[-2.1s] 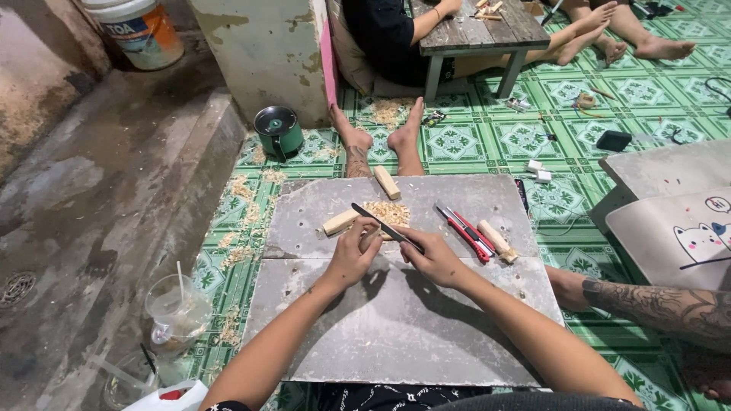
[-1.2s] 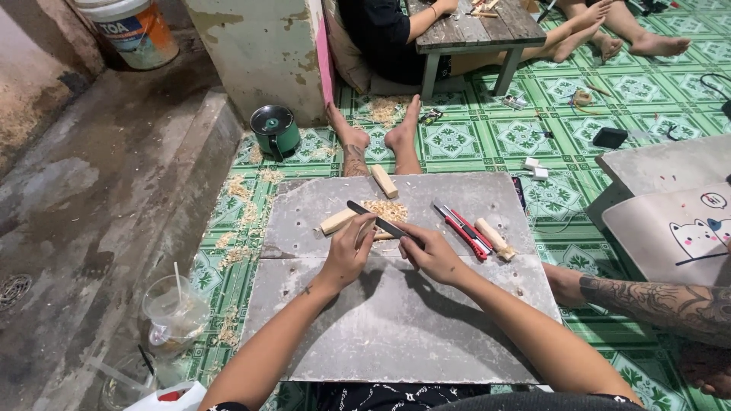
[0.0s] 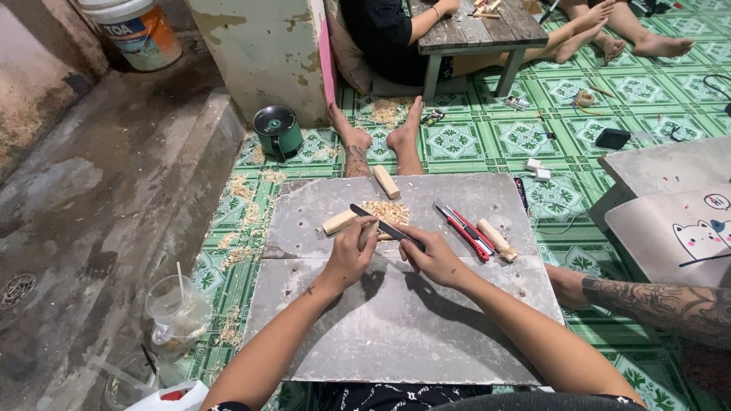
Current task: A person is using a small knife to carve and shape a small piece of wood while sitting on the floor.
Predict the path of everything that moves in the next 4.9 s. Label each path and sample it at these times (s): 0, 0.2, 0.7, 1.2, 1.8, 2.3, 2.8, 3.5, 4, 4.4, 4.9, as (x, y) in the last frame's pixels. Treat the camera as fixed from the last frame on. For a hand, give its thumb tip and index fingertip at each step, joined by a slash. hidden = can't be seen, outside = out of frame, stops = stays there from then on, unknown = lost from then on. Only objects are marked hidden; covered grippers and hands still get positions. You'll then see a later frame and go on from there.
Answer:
small carved wood piece: (367, 233) (363, 230) (370, 237) (373, 238) (362, 229) (360, 230) (358, 229) (382, 234) (378, 232) (382, 233) (388, 236)
left hand: (377, 234)/(378, 220) (372, 231)/(372, 217) (381, 240)/(384, 227) (384, 242)/(387, 230) (370, 231)/(372, 219) (368, 230)/(372, 219) (366, 229)/(370, 219) (390, 245)/(393, 233) (387, 239)/(389, 227) (391, 247)/(394, 233) (390, 248)/(395, 238)

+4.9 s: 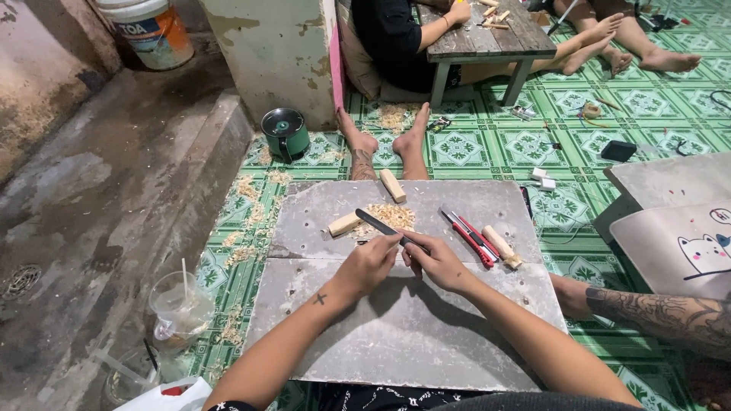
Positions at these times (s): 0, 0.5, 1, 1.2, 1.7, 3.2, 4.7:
small carved wood piece: (394, 240) (392, 240) (395, 240) (361, 221) (361, 223) (357, 221) (376, 227)
left hand: (396, 252)/(401, 242) (394, 253)/(401, 243) (394, 254)/(401, 241) (366, 227)/(371, 213) (365, 229)/(369, 217) (359, 226)/(364, 215) (379, 235)/(385, 214)

